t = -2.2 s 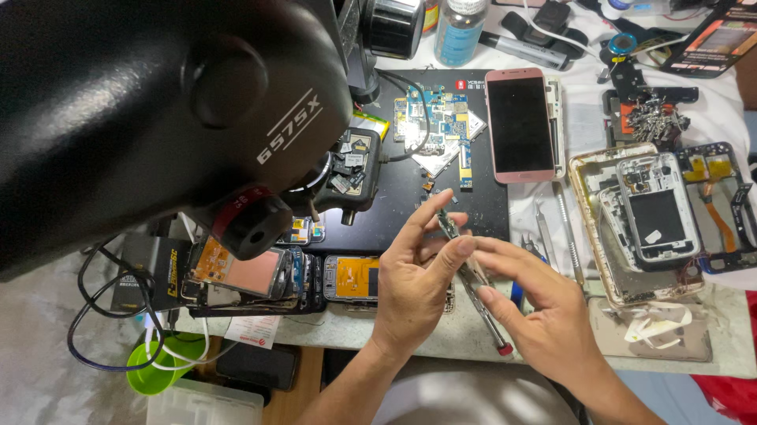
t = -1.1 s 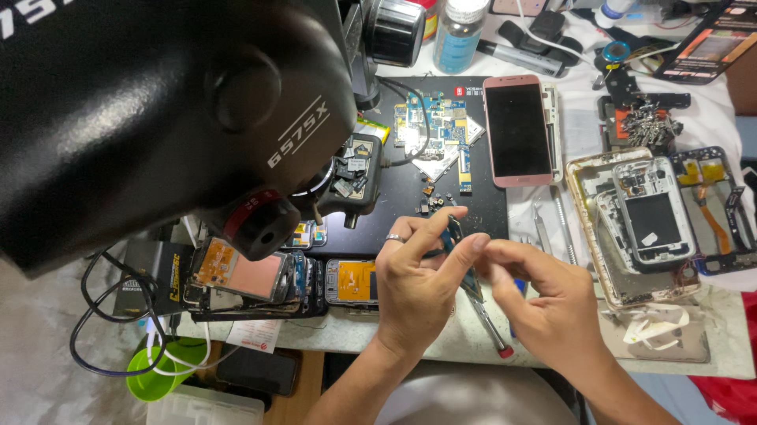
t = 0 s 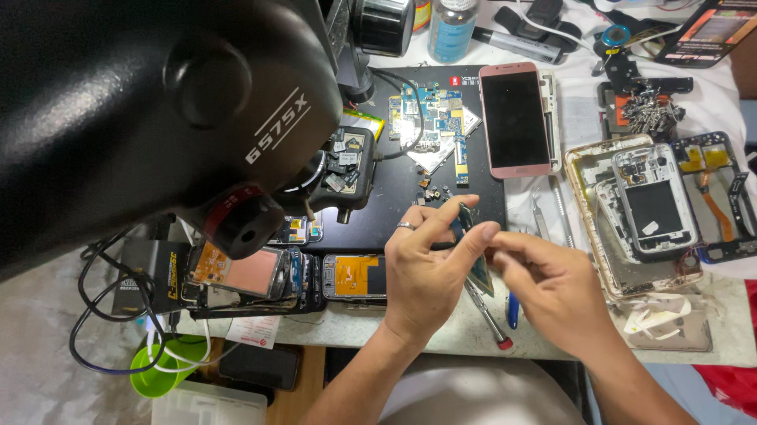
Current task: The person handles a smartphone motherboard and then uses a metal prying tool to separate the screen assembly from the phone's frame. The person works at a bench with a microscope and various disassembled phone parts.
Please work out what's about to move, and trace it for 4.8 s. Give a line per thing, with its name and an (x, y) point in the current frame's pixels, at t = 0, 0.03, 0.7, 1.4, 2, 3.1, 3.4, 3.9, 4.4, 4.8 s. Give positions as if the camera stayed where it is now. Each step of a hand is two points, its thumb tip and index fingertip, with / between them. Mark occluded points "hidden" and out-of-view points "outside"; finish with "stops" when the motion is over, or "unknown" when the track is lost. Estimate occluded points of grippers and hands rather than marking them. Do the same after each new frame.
teal phone motherboard: (475, 250) (476, 251) (467, 245) (465, 244) (449, 244) (436, 242) (440, 235) (442, 236) (453, 238) (451, 240)
metal shield plate: hidden hidden (481, 267) (482, 267) (494, 231) (499, 236) (659, 206) (650, 196) stops
left hand: (493, 229)/(471, 197) (492, 227)/(472, 196) (481, 219)/(470, 195) (474, 222)/(465, 197) (421, 211)/(443, 186) (399, 204)/(435, 184) (416, 209)/(432, 177) (396, 200)/(436, 176) (407, 202)/(443, 176) (401, 205)/(445, 183)
right hand: (501, 260)/(488, 239) (502, 267)/(488, 242) (504, 296)/(494, 269) (502, 294)/(492, 261) (533, 254)/(517, 241) (543, 248)/(525, 240) (703, 220)/(684, 211) (717, 215)/(731, 200) (481, 288)/(488, 248) (483, 289)/(484, 252)

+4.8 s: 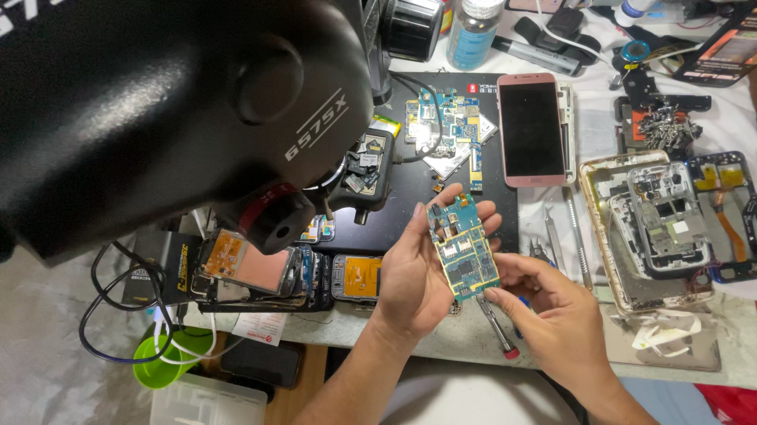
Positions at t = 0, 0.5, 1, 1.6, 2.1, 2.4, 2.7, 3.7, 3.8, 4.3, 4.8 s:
teal phone motherboard: (462, 246) (467, 267) (474, 273) (477, 274) (485, 264) (452, 275) (419, 281) (461, 258) (462, 257) (465, 248) (479, 128)
small orange flex component: (462, 201) (479, 221) (487, 229) (487, 233) (493, 239) hidden hidden (440, 191) stops
left hand: (415, 209)/(459, 189) (434, 229)/(476, 213) (455, 249)/(490, 225) (463, 263)/(487, 234) (483, 274)/(490, 238) (438, 261)/(444, 219) (427, 256)/(411, 216) (442, 261)/(440, 235) (442, 260)/(440, 234) (446, 254)/(440, 226) (443, 260)/(436, 234)
right hand: (492, 296)/(495, 260) (488, 246)/(490, 234) (489, 242)/(489, 241) (493, 248)/(489, 245) (498, 255)/(498, 249) (493, 244)/(490, 226) (455, 202)/(453, 190) (484, 281)/(475, 265) (485, 278)/(474, 264) (487, 269)/(479, 260) (488, 150)/(490, 145)

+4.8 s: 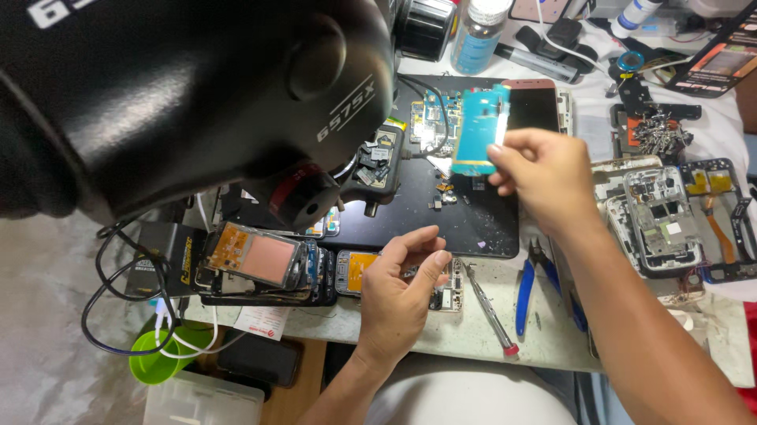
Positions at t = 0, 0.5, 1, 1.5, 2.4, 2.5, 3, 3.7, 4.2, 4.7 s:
teal phone motherboard: (481, 130) (445, 128) stops
pink smartphone: (533, 109) (533, 109) (533, 109) (533, 109) (526, 127) (528, 128) (504, 216) (511, 263) (539, 217) (553, 137)
gold smartphone with open white back: (567, 113) (567, 113) (567, 113) (567, 113) (567, 113) (567, 113) (567, 113) (541, 137) (640, 101) (644, 179)
left hand: (446, 255)/(439, 230) (447, 256)/(451, 230) (548, 367)/(510, 248) (545, 389)/(530, 290) (517, 343)/(520, 315) (512, 339)/(514, 312) (501, 256)/(506, 237) (493, 288)/(504, 269) (532, 232)/(548, 210) (543, 157)/(530, 110)
right hand: (490, 151)/(491, 146) (486, 203)/(494, 180) (556, 314)/(519, 199) (520, 222)/(545, 167) (500, 158)/(557, 110) (501, 161)/(561, 114) (493, 245)/(517, 187) (565, 127)/(568, 122) (675, 99)/(688, 76) (667, 182)/(655, 161)

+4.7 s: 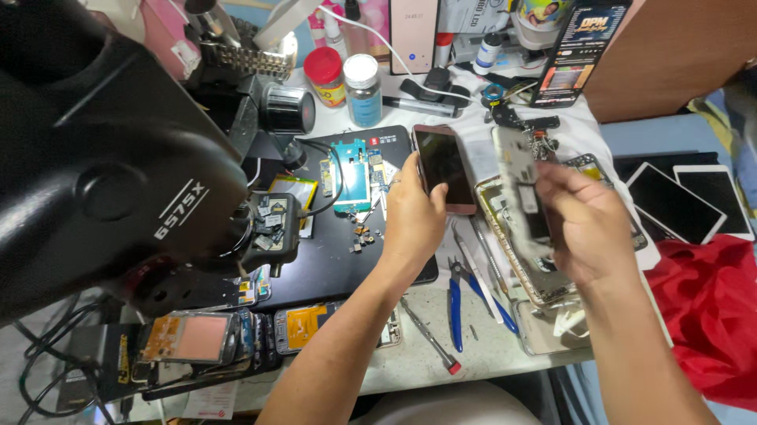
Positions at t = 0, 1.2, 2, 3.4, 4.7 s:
gold smartphone with open white back: (524, 189) (508, 226) (404, 275) (323, 296) (353, 331)
silver metal prying tool: (488, 257) (488, 257) (488, 257) (488, 257) (519, 279)
left hand: (442, 186)/(419, 149) (441, 211)/(436, 179) (369, 266)/(383, 250) (324, 286)/(336, 266) (439, 336)/(402, 274)
right hand: (545, 187)/(535, 170) (520, 211)/(466, 223) (485, 237)/(442, 251) (504, 279)/(502, 262) (507, 287)/(505, 277)

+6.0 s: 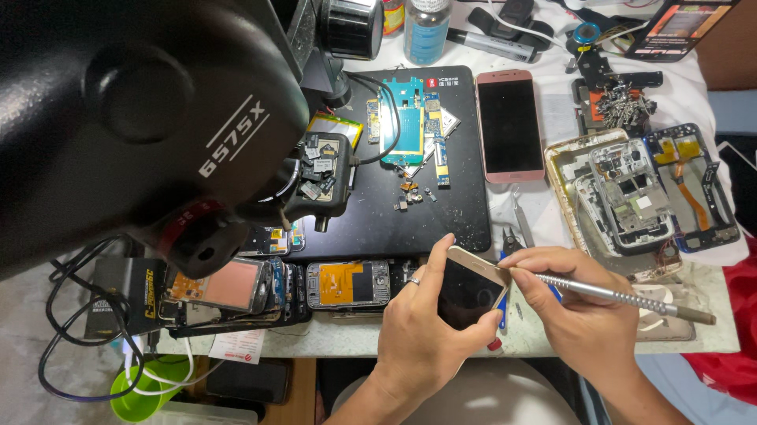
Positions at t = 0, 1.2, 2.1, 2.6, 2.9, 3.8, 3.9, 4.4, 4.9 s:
gold smartphone with open white back: (471, 295) (482, 297) (484, 297) stops
silver metal prying tool: (609, 295) (608, 267) (606, 258) (616, 285) (611, 305) (607, 280) (605, 277) (598, 279) (600, 260)
left hand: (497, 318)/(446, 235) (503, 319)/(458, 234) (500, 311)/(463, 239) (503, 310)/(460, 239) (509, 311)/(469, 240) stops
right hand: (522, 276)/(523, 265) (538, 269)/(534, 264) (533, 270)/(531, 267) (536, 283)/(538, 273) (529, 285)/(535, 274) (530, 272)/(526, 265) (529, 270)/(526, 265) stops

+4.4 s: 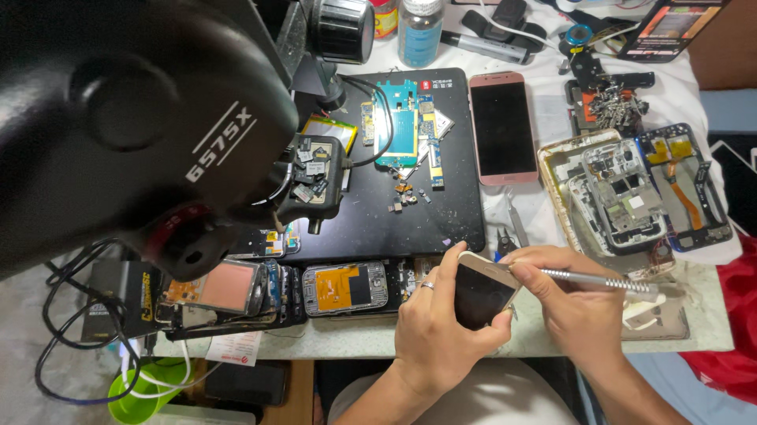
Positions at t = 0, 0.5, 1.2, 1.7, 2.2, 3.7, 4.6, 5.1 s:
gold smartphone with open white back: (481, 295) (482, 295) (482, 295) (483, 295) (485, 304) (472, 345) stops
silver metal prying tool: (588, 279) (590, 261) (592, 263) (590, 281) (591, 274) (576, 276) (576, 297) (576, 291)
left hand: (503, 314)/(456, 241) (502, 314)/(461, 243) (503, 314)/(461, 242) (502, 313)/(459, 240) (503, 318)/(460, 249) (513, 373)/(461, 305) (499, 350)/(465, 302) (501, 352)/(468, 303)
right hand: (522, 272)/(520, 264) (522, 267)/(518, 262) (521, 266)/(517, 262) (521, 274)/(519, 266) (530, 278)/(524, 272) (506, 294)/(501, 296) (508, 304)/(500, 305) (508, 306)/(502, 306)

